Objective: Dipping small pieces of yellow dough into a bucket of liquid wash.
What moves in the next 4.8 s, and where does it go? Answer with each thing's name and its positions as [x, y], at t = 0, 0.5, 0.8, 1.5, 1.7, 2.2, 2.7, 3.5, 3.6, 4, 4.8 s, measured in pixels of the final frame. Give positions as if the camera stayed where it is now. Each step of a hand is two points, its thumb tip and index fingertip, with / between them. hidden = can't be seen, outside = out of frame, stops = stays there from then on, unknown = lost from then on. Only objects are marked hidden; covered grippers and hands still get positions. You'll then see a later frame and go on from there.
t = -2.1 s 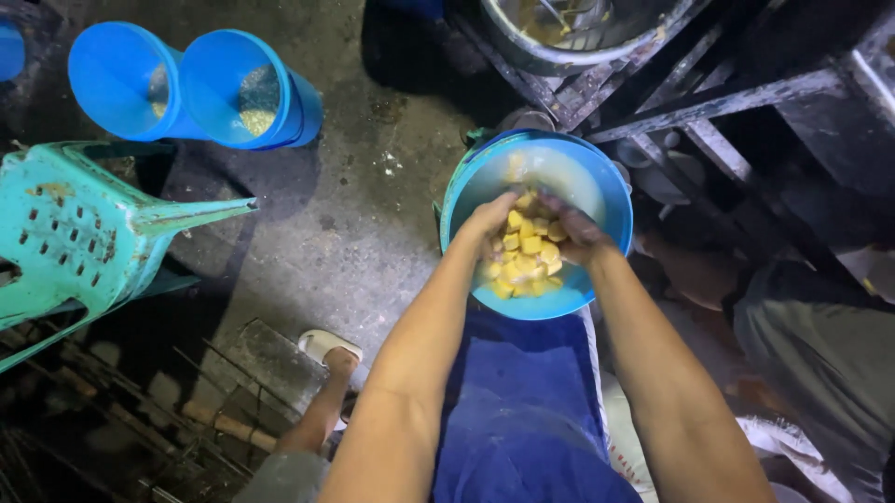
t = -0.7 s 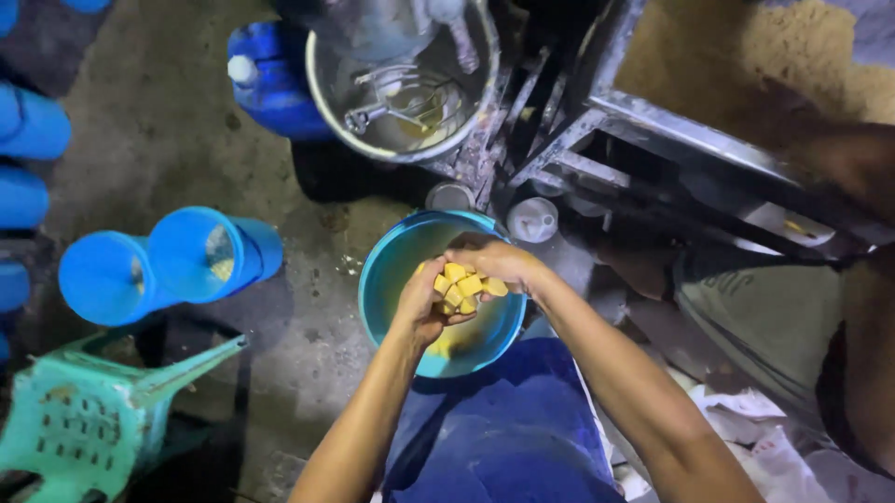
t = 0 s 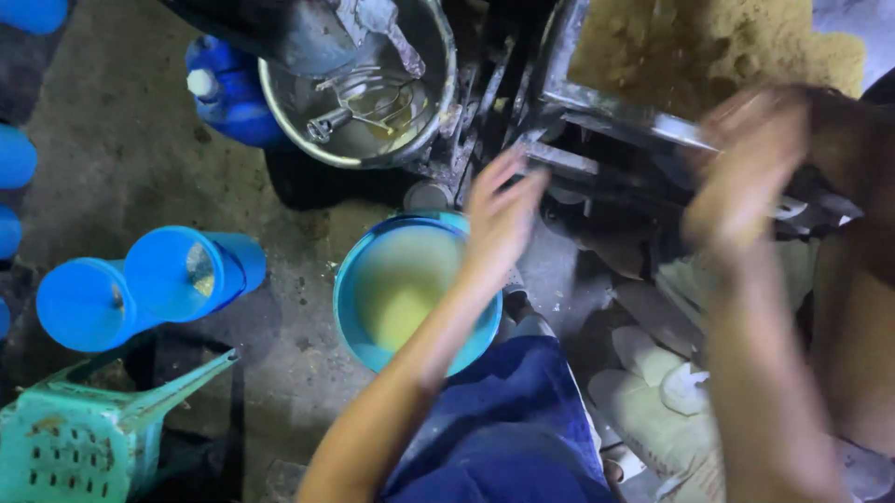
handful of yellow dough pieces: hidden [438, 341] [438, 341] [434, 304] [426, 316] [412, 289] [405, 299] [422, 314] [432, 326] [443, 337] [443, 337]
left hand: [526, 185]/[512, 158] [387, 289]/[386, 302] [396, 267]/[409, 281] [414, 275]/[424, 275] [411, 273]/[420, 280] [402, 261]/[422, 267] [401, 269]/[416, 280] [412, 282]/[409, 283] [406, 289]/[399, 279] [394, 294]/[391, 295] [408, 282]/[412, 289]
right hand: [738, 106]/[722, 118] [436, 246]/[439, 236] [437, 233]/[429, 232] [426, 257]/[418, 248] [417, 269]/[416, 262] [401, 267]/[418, 261] [397, 307]/[404, 257] [419, 292]/[427, 284] [427, 275]/[429, 271] [420, 253]/[424, 231] [423, 266]/[419, 277]

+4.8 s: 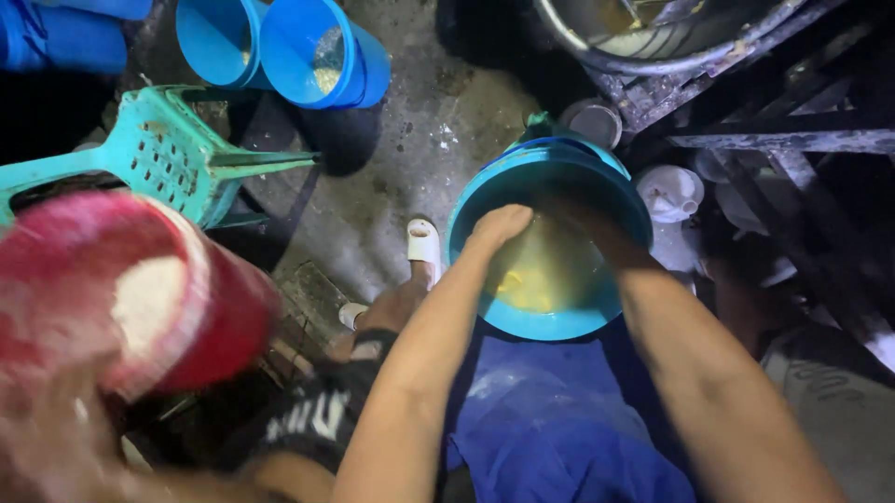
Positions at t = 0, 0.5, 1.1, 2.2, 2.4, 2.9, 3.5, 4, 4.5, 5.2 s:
handful of yellow dough pieces: [531, 286] [534, 271] [544, 242] [538, 249] [546, 260] [774, 266] hidden hidden hidden hidden
left hand: [532, 209]/[526, 214] [530, 222]/[526, 232] [554, 200]/[557, 221] [538, 214]/[543, 237] [547, 225]/[552, 249] [843, 186]/[834, 217] [543, 226]/[520, 203] [515, 220]/[506, 230] [530, 194]/[528, 199] [530, 222]/[532, 224]
right hand: [564, 207]/[551, 215] [554, 228]/[531, 229] [557, 216]/[547, 217] [520, 220]/[536, 221] [531, 220]/[553, 233] [788, 216]/[762, 204] [694, 281]/[727, 262] [599, 195]/[599, 184] [586, 210]/[592, 198] [569, 204]/[570, 191]

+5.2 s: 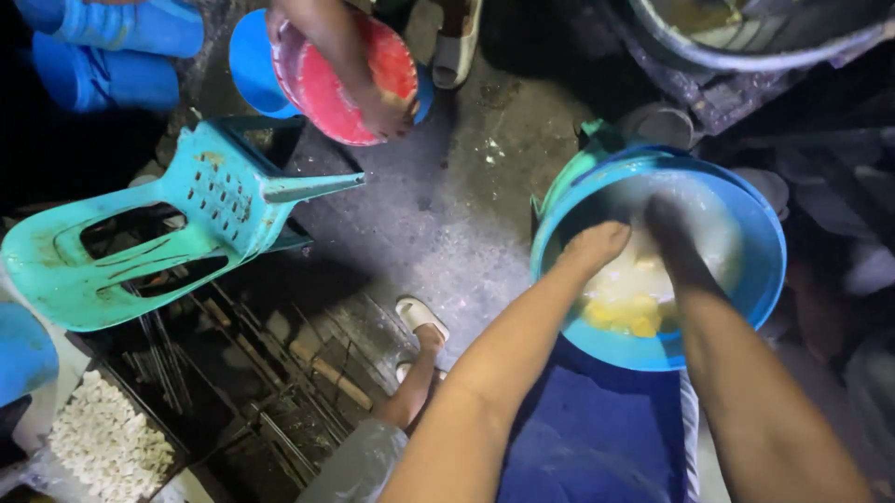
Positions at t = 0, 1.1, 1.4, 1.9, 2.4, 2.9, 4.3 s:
handful of yellow dough pieces: [622, 310] [645, 274] [652, 274] [656, 280] [638, 282] [642, 276] [645, 284]
left hand: [634, 226]/[629, 228] [636, 223]/[626, 229] [665, 227]/[650, 243] [670, 226]/[653, 243] [637, 223]/[626, 233] [672, 225]/[647, 237] [667, 239]/[648, 249]
right hand: [650, 206]/[652, 192] [701, 248]/[703, 225] [690, 258]/[699, 227] [662, 264]/[683, 218] [642, 255]/[679, 225] [646, 257]/[661, 230] [667, 248]/[697, 228]

